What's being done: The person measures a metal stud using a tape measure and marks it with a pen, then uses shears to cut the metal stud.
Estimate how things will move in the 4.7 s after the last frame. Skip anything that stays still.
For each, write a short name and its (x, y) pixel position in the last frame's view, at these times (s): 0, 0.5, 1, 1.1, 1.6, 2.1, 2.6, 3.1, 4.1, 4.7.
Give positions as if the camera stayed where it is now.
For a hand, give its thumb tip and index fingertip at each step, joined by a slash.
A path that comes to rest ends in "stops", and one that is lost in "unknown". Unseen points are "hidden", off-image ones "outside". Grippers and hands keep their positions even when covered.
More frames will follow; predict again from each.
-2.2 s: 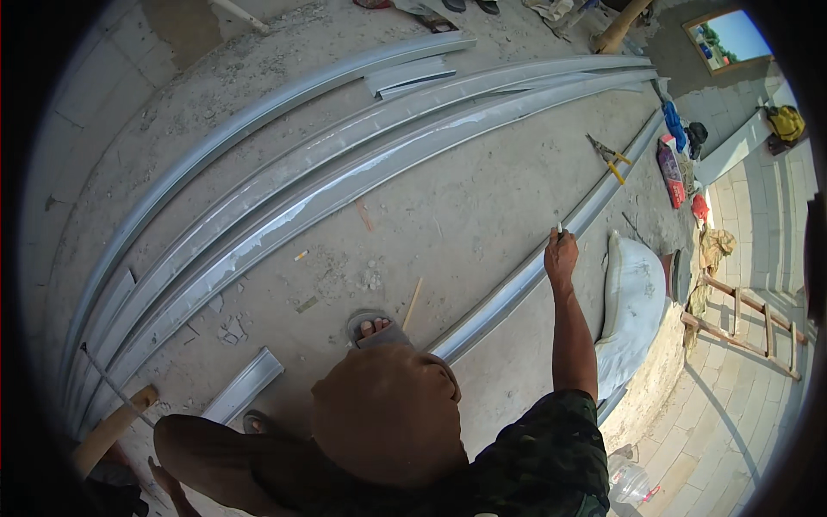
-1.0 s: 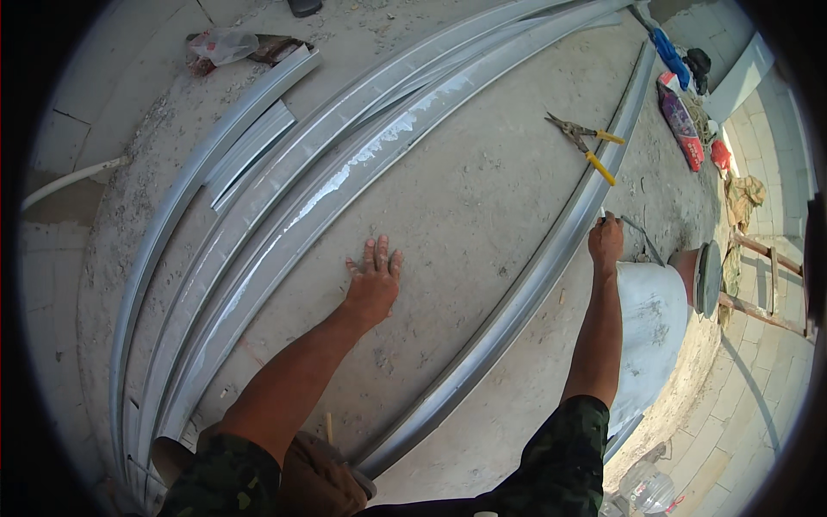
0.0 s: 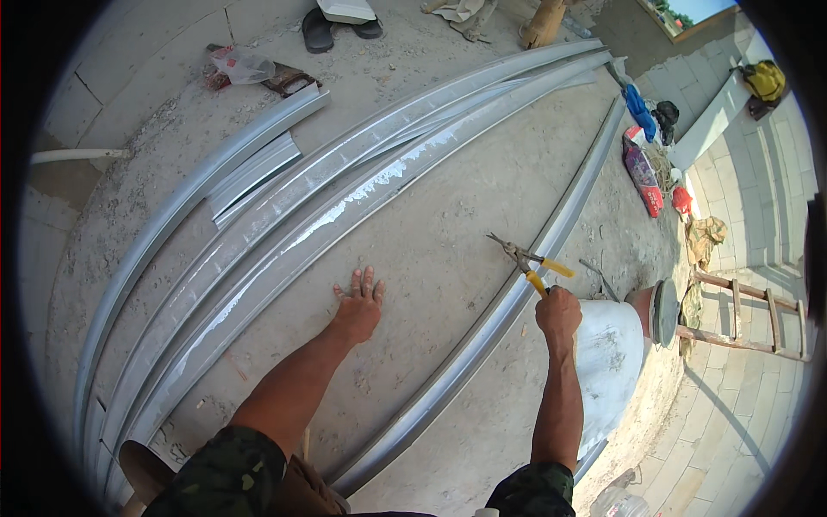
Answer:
yellow-handled metal shears: (527, 262) (350, 406) (229, 413) (212, 404) (191, 414) (201, 416) (200, 425) (157, 457) (157, 471) (170, 482)
black marker pen: (556, 290) (417, 441) (328, 456) (386, 440) (415, 416) (416, 419) (415, 441) stops
long silver metal stud: (317, 227) (317, 227) (317, 227) (317, 227) (317, 227) (317, 227) (317, 227) (317, 227) (196, 369) (200, 372)
left hand: (371, 334)/(378, 285) (306, 418)/(312, 375) (210, 387)/(222, 382) (189, 385)/(200, 378) (171, 399)/(181, 389) (182, 401)/(191, 390) (195, 399)/(208, 394) (153, 436)/(169, 427) (150, 443)/(133, 416) (157, 448)/(138, 417)
right hand: (547, 303)/(548, 303) (409, 438)/(416, 435) (319, 461)/(334, 444) (373, 449)/(388, 438) (421, 427)/(418, 418) (416, 426)/(423, 414) (320, 430)/(338, 408) (207, 479)/(205, 463) (205, 484)/(203, 475) (235, 503)/(234, 493)

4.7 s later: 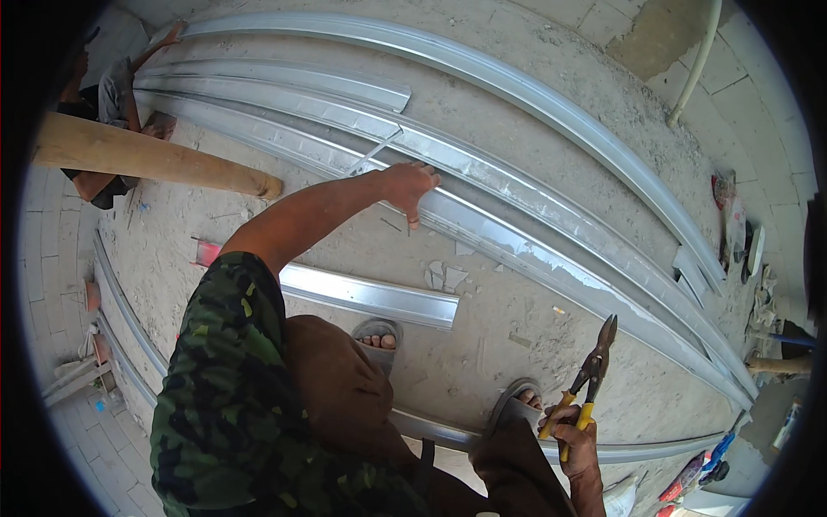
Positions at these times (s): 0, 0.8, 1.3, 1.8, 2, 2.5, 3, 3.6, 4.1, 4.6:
yellow-handled metal shears: (588, 381) (571, 372) (503, 326) (480, 300) (478, 296) stops
long silver metal stud: (478, 230) (519, 255) (524, 251) (517, 249) (514, 249) (512, 247) (512, 248) (507, 247) stops
left hand: (409, 225)/(435, 182) (457, 236)/(478, 208) (461, 240)/(479, 210) (464, 239)/(478, 210) (465, 239)/(480, 210) (466, 238)/(482, 210) (465, 239)/(483, 210) (465, 239)/(479, 216) stops
right hand: (557, 430)/(556, 418) (540, 417)/(537, 412) (476, 367)/(473, 363) (444, 335)/(447, 331) (441, 330)/(446, 326) (441, 317)/(450, 311) (444, 316)/(456, 314) (440, 325)/(454, 325) stops

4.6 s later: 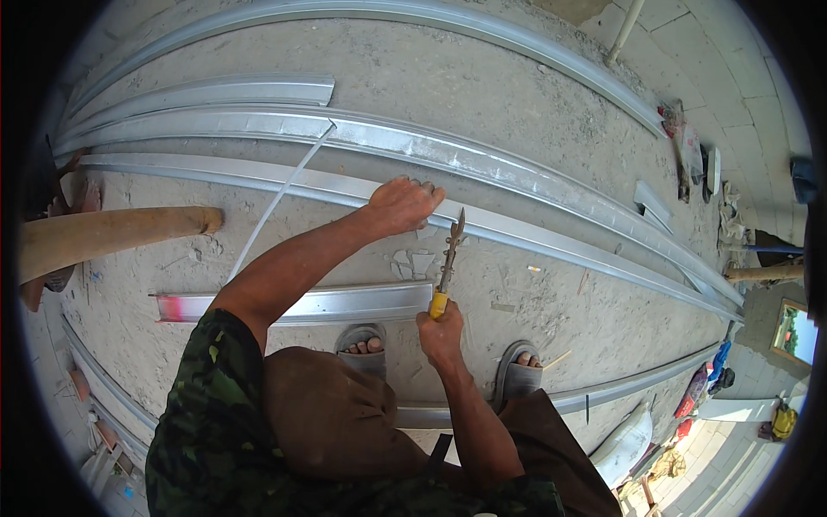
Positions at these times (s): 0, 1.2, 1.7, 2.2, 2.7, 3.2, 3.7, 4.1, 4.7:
left hand: (419, 224)/(427, 197) (463, 286)/(444, 285) (465, 300)/(446, 296) (434, 220)/(438, 182) (428, 220)/(431, 200) (427, 223)/(431, 182) (432, 262)/(416, 227) (464, 274)/(442, 255) (471, 274)/(456, 267)

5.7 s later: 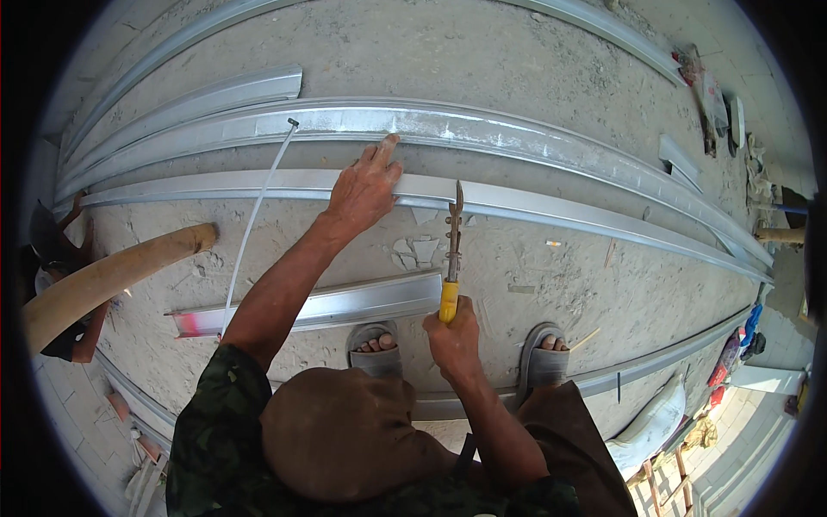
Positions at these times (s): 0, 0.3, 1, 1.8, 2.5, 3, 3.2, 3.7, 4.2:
yellow-handled metal shears: (454, 252) (448, 255) (453, 262) (448, 263) (456, 292) (446, 279) stops
left hand: (387, 194)/(392, 172) (383, 189)/(391, 175) (381, 203)/(389, 181) (380, 205)/(389, 183) (383, 179)/(392, 167) (396, 173)/(394, 158) (402, 171)/(394, 156) (392, 173)/(397, 161) (390, 176)/(398, 166)
right hand: (433, 316)/(444, 307) (428, 311)/(441, 308) (439, 331)/(447, 298) (432, 326)/(455, 291) (438, 352)/(449, 323) (429, 341)/(435, 316) (432, 341)/(440, 313) (436, 330)/(447, 307) (432, 326)/(443, 310)

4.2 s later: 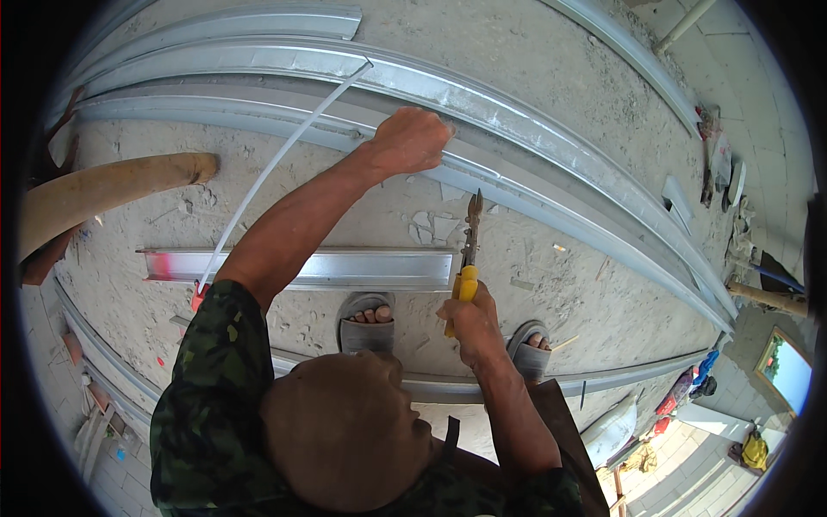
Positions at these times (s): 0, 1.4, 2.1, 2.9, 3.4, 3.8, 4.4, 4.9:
right hand: (443, 305)/(453, 291) (441, 302)/(452, 293) (434, 295)/(444, 291) (437, 297)/(446, 291) (439, 289)/(443, 289) (439, 289)/(448, 287) (442, 288)/(447, 284) (439, 282)/(448, 275)

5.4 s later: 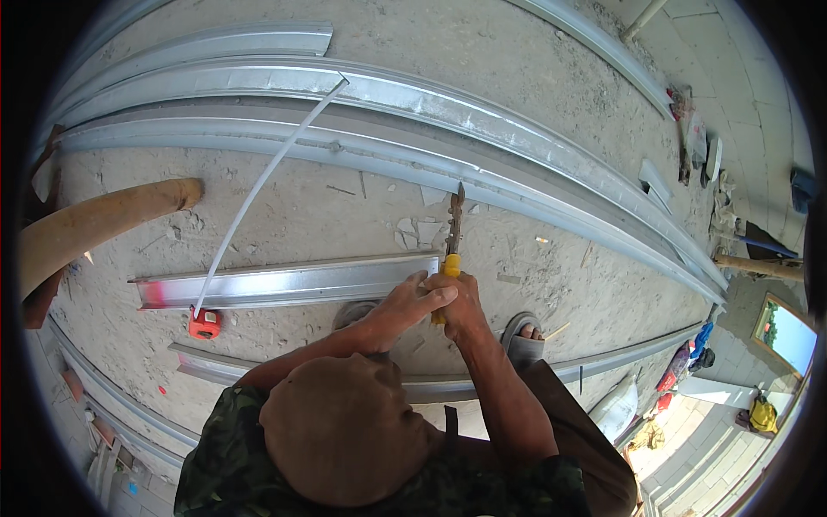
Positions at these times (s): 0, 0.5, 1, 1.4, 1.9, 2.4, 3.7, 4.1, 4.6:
yellow-handled metal shears: (454, 246) (455, 242) (456, 246) (454, 250) (452, 246) (451, 242) (451, 234) (457, 238) (441, 234)
left hand: (449, 289)/(435, 281) (461, 295)/(444, 286) (436, 172)/(445, 136) (436, 156)/(437, 141) (427, 153)/(432, 148) (435, 157)/(441, 135) (458, 281)/(449, 278) (451, 271)/(455, 271) (438, 281)/(439, 276)
right hand: (432, 281)/(429, 291) (421, 292)/(429, 287) (432, 286)/(434, 283) (438, 289)/(438, 278) (432, 283)/(436, 281) (429, 274)/(432, 281) (426, 276)/(431, 284) (427, 266)/(428, 274) (419, 268)/(429, 273)

